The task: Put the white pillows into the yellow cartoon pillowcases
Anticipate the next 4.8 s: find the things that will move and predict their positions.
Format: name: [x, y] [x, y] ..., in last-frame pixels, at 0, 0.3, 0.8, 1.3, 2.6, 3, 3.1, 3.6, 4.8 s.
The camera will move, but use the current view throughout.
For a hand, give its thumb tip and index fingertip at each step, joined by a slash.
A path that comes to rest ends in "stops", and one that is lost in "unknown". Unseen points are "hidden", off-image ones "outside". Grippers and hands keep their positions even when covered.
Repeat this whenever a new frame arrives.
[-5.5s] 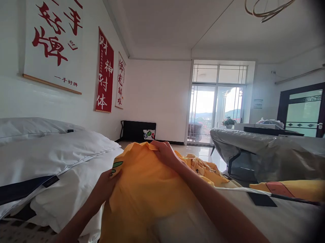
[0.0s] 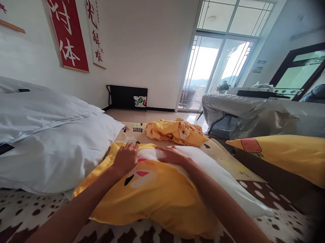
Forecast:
yellow cartoon pillowcase: [147, 192] [140, 180] [129, 165] [124, 164] hidden [154, 136] [154, 136] [154, 136] hidden
white pillow with navy stripe: [221, 182] [221, 182] [221, 182] [197, 178] [308, 109] [174, 175] [167, 179] [154, 189] hidden
left hand: [135, 155]/[135, 151] [144, 149]/[145, 147] [149, 165]/[151, 165] [145, 184]/[149, 185] unknown
right hand: [160, 160]/[156, 148] [154, 170]/[152, 165] [160, 163]/[158, 162] [167, 160]/[164, 159] [187, 101]/[181, 109] [138, 182]/[139, 182] [159, 160]/[159, 152] [173, 155]/[163, 152] unknown

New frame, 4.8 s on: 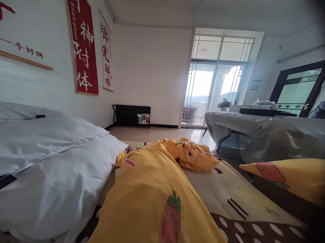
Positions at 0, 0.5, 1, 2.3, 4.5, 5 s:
yellow cartoon pillowcase: hidden [152, 171] [152, 154] [156, 191] hidden hidden

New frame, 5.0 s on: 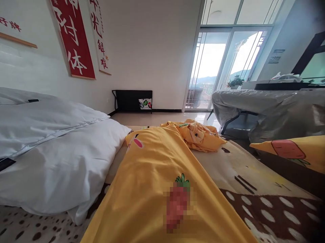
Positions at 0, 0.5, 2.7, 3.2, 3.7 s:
white pillow with navy stripe: hidden [162, 194] [162, 194] [168, 160] [162, 179]

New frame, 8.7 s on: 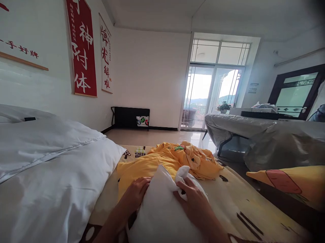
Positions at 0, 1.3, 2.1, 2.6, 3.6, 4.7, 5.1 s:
yellow cartoon pillowcase: [145, 169] [144, 177] [136, 172] [138, 171] [139, 172] [140, 170] [141, 169]
white pillow with navy stripe: [165, 209] outside [160, 209] [163, 212] [160, 219] [168, 209] [167, 211]
left hand: [149, 186]/[155, 187] [141, 188]/[143, 185] [143, 182]/[144, 187] [142, 183]/[144, 184] [143, 187]/[146, 183] [142, 197]/[146, 177] [141, 188]/[144, 184]
right hand: [178, 188]/[174, 185] [171, 211]/[165, 194] [155, 185]/[151, 182] [162, 187]/[157, 183] [153, 201]/[150, 198] [176, 183]/[165, 171] [158, 205]/[159, 173]

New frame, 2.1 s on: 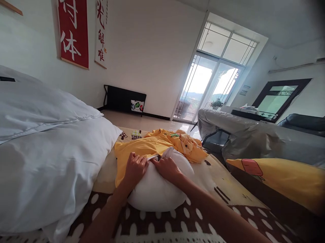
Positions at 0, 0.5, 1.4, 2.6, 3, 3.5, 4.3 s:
yellow cartoon pillowcase: [140, 151] [142, 150] [142, 151] [143, 150] [145, 149] [139, 151] [148, 148]
white pillow with navy stripe: [160, 182] [162, 184] [160, 189] [166, 182] [168, 183] [161, 182] [168, 175]
left hand: [147, 160]/[147, 164] [146, 161]/[146, 162] [146, 164]/[148, 161] [144, 173]/[147, 156] [144, 165]/[146, 162] [141, 160]/[144, 155] [143, 163]/[146, 153]
right hand: [157, 164]/[152, 161] [163, 165]/[158, 162] [155, 176]/[151, 173] [175, 162]/[166, 152] [161, 179]/[162, 154] [149, 180]/[145, 177] [173, 163]/[166, 154]

